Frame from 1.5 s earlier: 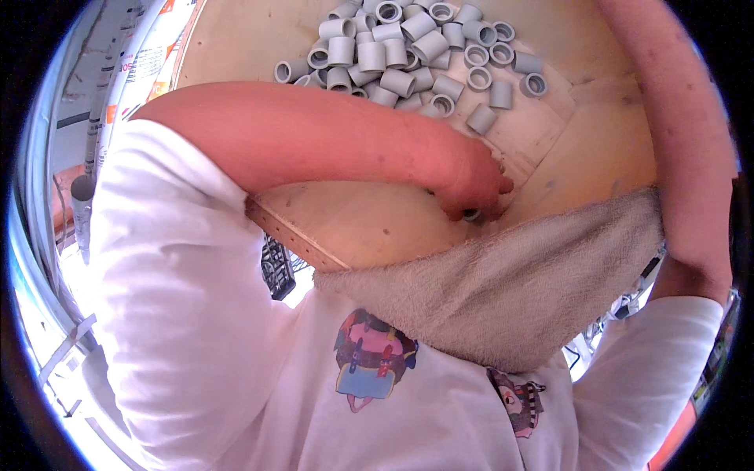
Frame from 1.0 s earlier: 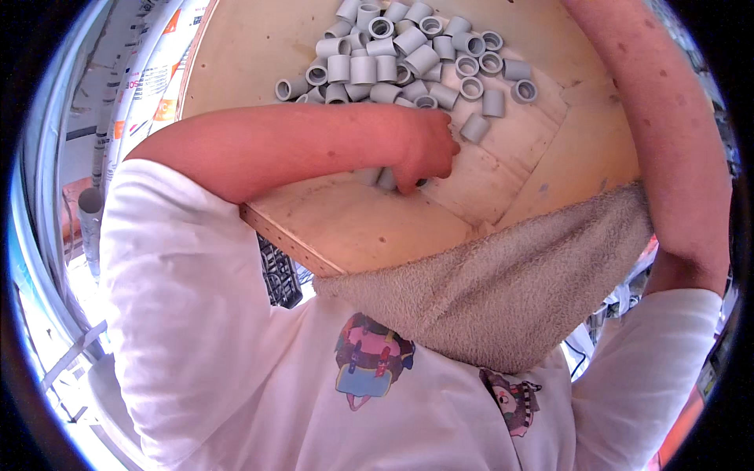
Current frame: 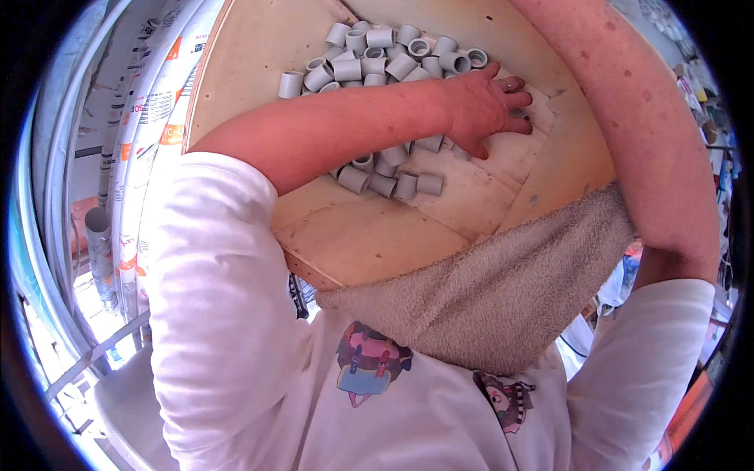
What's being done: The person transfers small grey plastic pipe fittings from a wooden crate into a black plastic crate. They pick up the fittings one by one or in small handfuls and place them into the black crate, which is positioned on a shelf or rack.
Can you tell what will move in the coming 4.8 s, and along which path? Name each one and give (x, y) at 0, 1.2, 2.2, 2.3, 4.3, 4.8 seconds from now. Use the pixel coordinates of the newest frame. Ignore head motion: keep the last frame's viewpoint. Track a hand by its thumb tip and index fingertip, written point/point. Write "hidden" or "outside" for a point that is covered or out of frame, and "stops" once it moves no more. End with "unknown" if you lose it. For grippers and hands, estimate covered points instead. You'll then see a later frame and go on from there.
wooden crate: (430, 130) (415, 119) stops
left hand: (480, 144)/(524, 126) (254, 48)/outside (253, 45)/(225, 3) stops

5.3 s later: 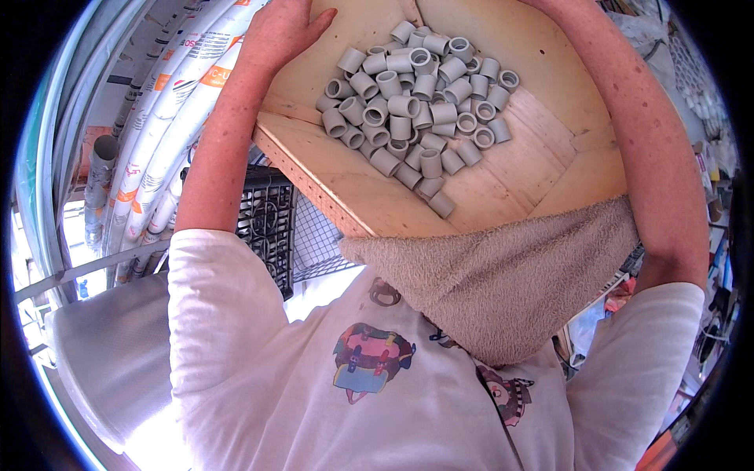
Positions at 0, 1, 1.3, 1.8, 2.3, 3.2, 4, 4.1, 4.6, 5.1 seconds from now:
wooden crate: (456, 122) (456, 123) (448, 121) (438, 116) (439, 103) (443, 103) (451, 99) (454, 99) (452, 93) (443, 88)
brown towel: (508, 278) (508, 278) (511, 275) (526, 271) (536, 268) (522, 275) (506, 268) (507, 269) (505, 275) (490, 284)
left hand: (329, 11)/outside (328, 11)/outside (331, 11)/outside (333, 10)/outside (339, 6)/outside (344, 11)/outside stops

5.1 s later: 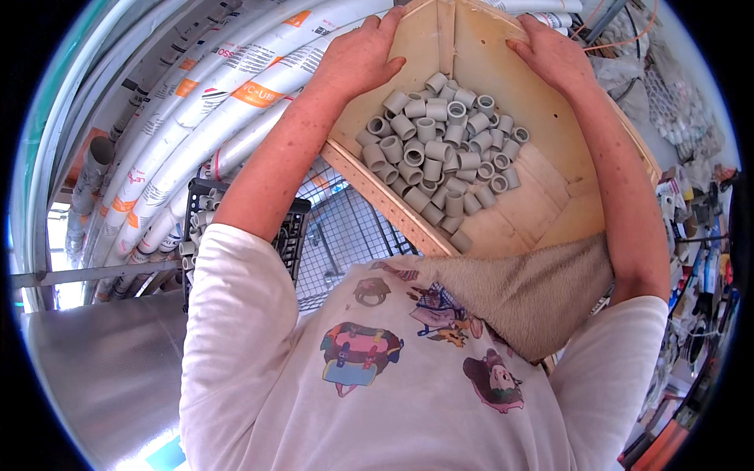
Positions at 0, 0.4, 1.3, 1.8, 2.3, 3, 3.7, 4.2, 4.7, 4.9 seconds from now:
grey pipe fitting: (456, 110) (456, 110) (413, 44) (236, 90) (215, 220) hidden hidden hidden hidden hidden
grey pipe fitting: hidden hidden hidden (433, 151) (430, 151) (350, 122) (221, 205) hidden hidden hidden
grey pipe fitting: hidden hidden hidden hidden hidden hidden (425, 131) (422, 125) (331, 152) (311, 154)
left hand: (397, 61)/(394, 7) (398, 62)/(395, 10) (419, 60)/(424, 25) (246, 99)/(235, 72) (220, 220)/(210, 205) (354, 138)/(352, 88) (229, 203)/(222, 185) (217, 189)/(209, 174) (356, 162)/(345, 104) (331, 151)/(324, 110)
right hand: (515, 38)/(522, 21) (463, 104)/(461, 98) (436, 55)/(420, 49) (445, 158)/(439, 145) (438, 164)/(430, 149) (387, 123)/(360, 112) (441, 141)/(431, 133) (438, 133)/(436, 130) (379, 165)/(358, 160) (381, 150)/(355, 139)

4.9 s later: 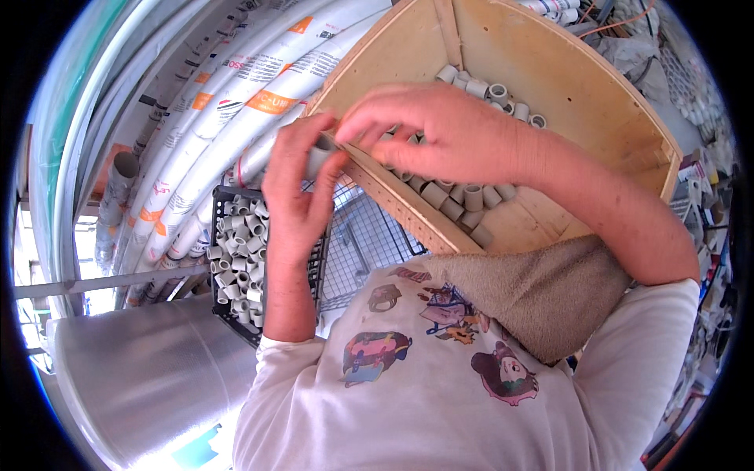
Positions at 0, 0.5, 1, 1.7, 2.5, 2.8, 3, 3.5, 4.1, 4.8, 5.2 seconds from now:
grey pipe fitting: (318, 158) (245, 223) hidden hidden hidden hidden hidden hidden hidden hidden hidden
grey pipe fitting: hidden (428, 148) (400, 111) (282, 154) (244, 221) hidden hidden hidden hidden hidden hidden
grey pipe fitting: hidden hidden hidden hidden hidden (477, 83) (398, 86) (317, 158) (236, 228) hidden hidden
grey pipe fitting: hidden hidden hidden hidden hidden hidden hidden hidden hidden (486, 123) (423, 107)
left hand: (338, 154)/(326, 114) (246, 222)/(238, 209) (251, 176)/(234, 155) (297, 154)/(276, 126) (253, 213)/(241, 203) (249, 176)/(236, 159) (290, 154)/(267, 124) (328, 158)/(316, 127) (246, 238)/(239, 227) (249, 188)/(241, 174) (299, 163)/(279, 135)
right hand: (382, 149)/(357, 140) (454, 158)/(438, 151) (426, 119)/(417, 113) (433, 71)/(419, 65) (498, 106)/(497, 103) (481, 83)/(483, 80) (422, 90)/(411, 86) (393, 123)/(377, 119) (499, 117)/(494, 106) (489, 121)/(487, 121) (442, 105)/(441, 105)

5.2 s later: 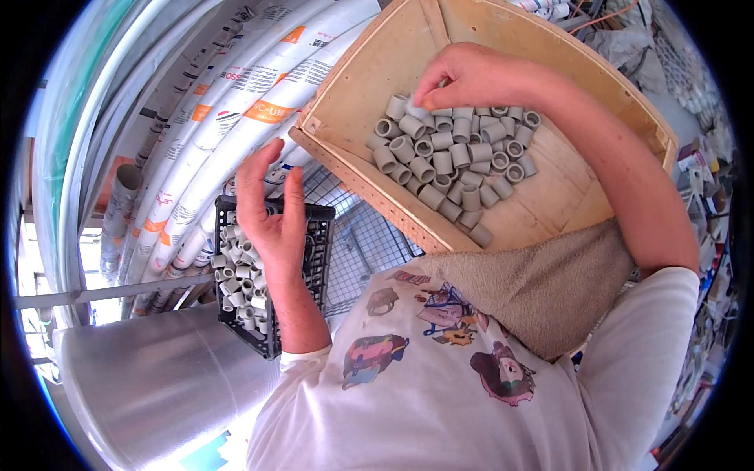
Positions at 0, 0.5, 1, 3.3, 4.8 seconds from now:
grey pipe fitting: (417, 108) (340, 179) (244, 221) hidden hidden
grey pipe fitting: hidden hidden hidden (479, 152) (235, 190)
left hand: (296, 168)/(275, 141) (348, 178)/(335, 140) (245, 228)/(238, 214) (257, 230)/(243, 218) (246, 187)/(228, 171)
right hand: (435, 105)/(435, 105) (382, 167)/(364, 163) (504, 126)/(508, 122) (481, 158)/(473, 147) (435, 106)/(428, 101)

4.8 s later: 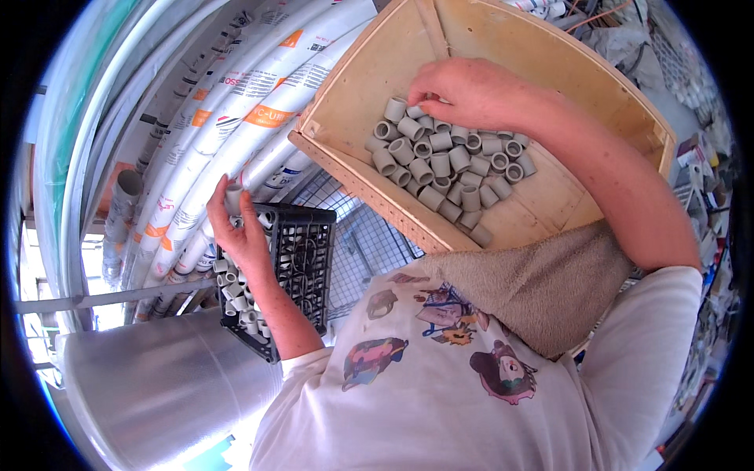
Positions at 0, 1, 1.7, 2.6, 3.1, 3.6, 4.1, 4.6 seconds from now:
grey pipe fitting: hidden hidden (330, 190) (247, 276) hidden hidden hidden hidden
grey pipe fitting: hidden hidden hidden hidden (437, 142) (321, 202) (224, 228) (234, 256)
left hand: (245, 195)/(226, 179) (242, 203)/(222, 189) (345, 195)/(324, 159) (251, 278)/(245, 272) (250, 211)/(236, 196) (348, 203)/(319, 159) (233, 222)/(223, 208) (237, 250)/(226, 241)
right hand: (430, 109)/(423, 104) (456, 118)/(459, 113) (368, 182)/(350, 175) (471, 163)/(472, 159) (449, 146)/(455, 142) (371, 206)/(350, 199) (432, 96)/(422, 90) (447, 120)/(438, 111)

